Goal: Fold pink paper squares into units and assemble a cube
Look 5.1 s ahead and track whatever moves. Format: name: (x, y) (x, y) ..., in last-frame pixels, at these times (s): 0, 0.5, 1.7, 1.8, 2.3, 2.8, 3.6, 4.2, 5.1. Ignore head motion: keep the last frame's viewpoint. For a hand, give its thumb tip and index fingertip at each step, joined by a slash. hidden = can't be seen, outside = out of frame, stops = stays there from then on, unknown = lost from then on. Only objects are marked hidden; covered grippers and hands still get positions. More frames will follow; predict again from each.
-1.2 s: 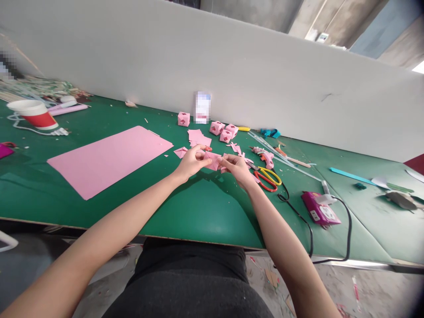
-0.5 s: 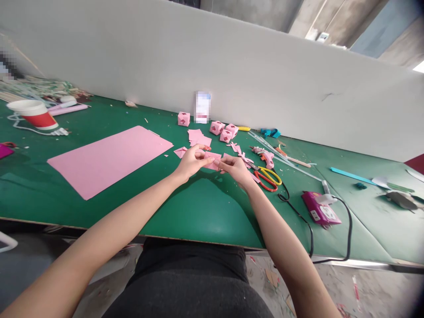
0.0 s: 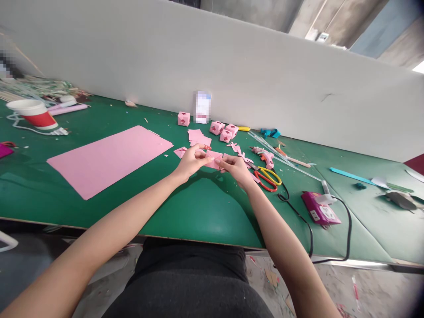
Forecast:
folded pink paper unit: (213, 160) (213, 160) (211, 162) (211, 162) (208, 158) (207, 158) (215, 151) (197, 147) hidden
left hand: (215, 158)/(209, 151) (214, 157)/(208, 151) (214, 160)/(210, 152) (215, 159)/(211, 152) (214, 158)/(207, 149) (212, 158)/(206, 149) (215, 157)/(205, 150) (200, 150)/(194, 141) (212, 158)/(208, 150)
right hand: (214, 160)/(218, 167) (214, 159)/(216, 167) (213, 160)/(218, 169) (213, 160)/(219, 169) (213, 160)/(215, 167) (213, 162)/(216, 167) (217, 156)/(219, 163) (221, 154)/(219, 160) (219, 161)/(224, 153)

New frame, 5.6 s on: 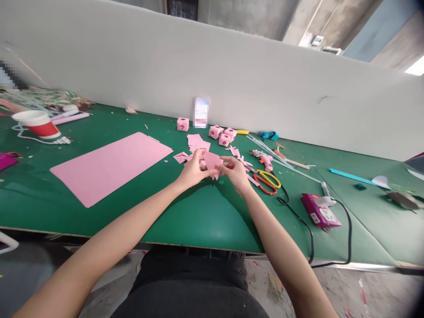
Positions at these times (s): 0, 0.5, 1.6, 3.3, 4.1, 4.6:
creased pink paper triangle: (211, 161) (211, 161) (213, 169) (221, 160) (220, 164) (217, 161)
pink paper triangle: (216, 166) (229, 156) (224, 160) hidden hidden hidden
left hand: (218, 172)/(208, 151) (216, 169)/(208, 149) (215, 176)/(214, 159) (217, 160)/(216, 160) (217, 161)/(215, 162) (215, 160)/(212, 160)
right hand: (213, 165)/(219, 160) (231, 152)/(233, 158) (222, 164)/(227, 157) (221, 157)/(220, 147) (220, 162)/(218, 166) (227, 158)/(216, 160)

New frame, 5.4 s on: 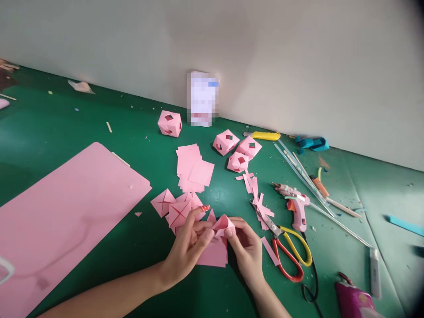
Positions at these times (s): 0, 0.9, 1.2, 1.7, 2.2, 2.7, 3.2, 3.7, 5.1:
creased pink paper triangle: (223, 226) (226, 224) (235, 215) (239, 190) (233, 190) (238, 200) (235, 200) (236, 203) (244, 217)
left hand: (211, 230)/(208, 213) (217, 231)/(209, 213) (225, 221)/(216, 196) (234, 188)/(217, 147) (222, 177)/(203, 142) (223, 199)/(203, 155) (224, 192)/(204, 155) (226, 196)/(206, 155) (233, 210)/(217, 172)
right hand: (225, 228)/(222, 228) (222, 230)/(224, 230) (227, 223)/(225, 218) (232, 184)/(226, 179) (233, 185)/(224, 182) (237, 201)/(236, 214) (235, 199)/(233, 214) (237, 201)/(235, 217) (264, 214)/(259, 221)

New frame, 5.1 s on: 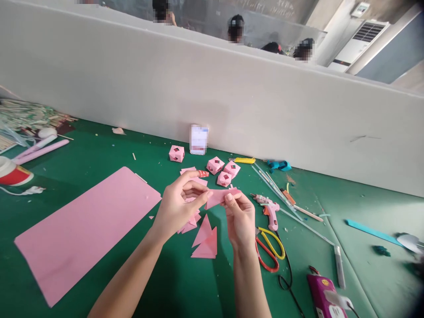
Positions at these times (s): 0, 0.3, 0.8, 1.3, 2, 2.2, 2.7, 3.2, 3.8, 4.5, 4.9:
creased pink paper triangle: (218, 197) (218, 199) (217, 202) (218, 206) (213, 199) (204, 203) (198, 195) (194, 190) (192, 187) (185, 180) (187, 182)
left hand: (212, 192)/(205, 176) (214, 193)/(208, 182) (212, 197)/(210, 182) (212, 202)/(214, 186) (214, 198)/(207, 171) (216, 195)/(211, 173) (208, 193)/(203, 170) (202, 190)/(193, 165) (199, 188)/(191, 163) (194, 182)/(182, 159) (195, 183)/(186, 161)
right hand: (226, 193)/(227, 202) (231, 192)/(231, 198) (231, 192)/(231, 197) (233, 191)/(232, 198) (220, 197)/(218, 200) (209, 201)/(206, 203) (201, 200)/(199, 203) (200, 202)/(200, 207) (200, 203)/(198, 212) (198, 207)/(199, 215) (192, 209)/(200, 191)

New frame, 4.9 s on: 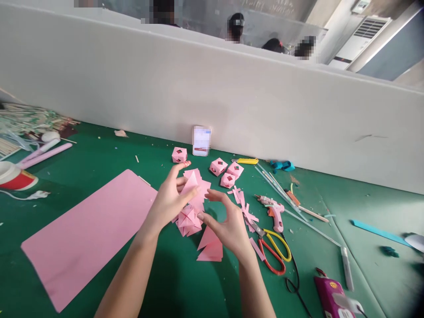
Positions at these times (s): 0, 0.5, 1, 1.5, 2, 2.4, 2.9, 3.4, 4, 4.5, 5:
creased pink paper triangle: (191, 185) (196, 191) (206, 192) (212, 193) (217, 197) (213, 199) (211, 199) (219, 193) (219, 201) (216, 204) (216, 206)
left hand: (200, 186)/(190, 163) (206, 186)/(199, 167) (220, 200)/(208, 169) (208, 196)/(207, 168) (212, 196)/(206, 167) (205, 193)/(203, 165) (215, 191)/(204, 166) (223, 202)/(206, 164) (222, 198)/(209, 170) stops
right hand: (197, 212)/(205, 194) (203, 207)/(203, 197) (222, 194)/(212, 197) (223, 192)/(223, 206) (217, 198)/(217, 199) (223, 200)/(218, 193) (214, 203)/(214, 198) (219, 199)/(219, 199) (219, 200)/(218, 198) (222, 198)/(219, 198) (222, 198)/(219, 198)

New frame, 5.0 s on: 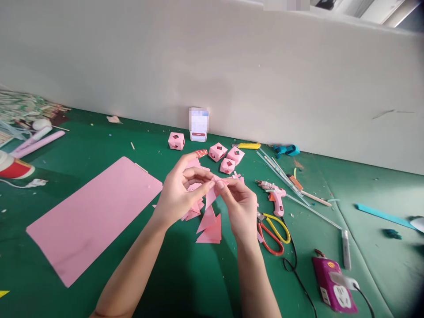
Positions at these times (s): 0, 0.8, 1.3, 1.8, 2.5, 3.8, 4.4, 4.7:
creased pink paper triangle: (212, 191) (212, 194) (215, 193) (214, 190) (207, 184) (206, 184) (205, 184) (215, 176)
left hand: (216, 181)/(205, 156) (216, 183)/(205, 156) (216, 181)/(204, 156) (213, 178)/(200, 156) (207, 173)/(191, 152) (203, 171)/(189, 152) (204, 171)/(188, 152) (215, 188)/(207, 160)
right hand: (218, 182)/(216, 183) (216, 184)/(215, 187) (225, 180)/(222, 186) (217, 182)/(216, 185) (207, 187)/(209, 188) (203, 189)/(208, 188) (204, 192)/(209, 190) (212, 185)/(216, 183)

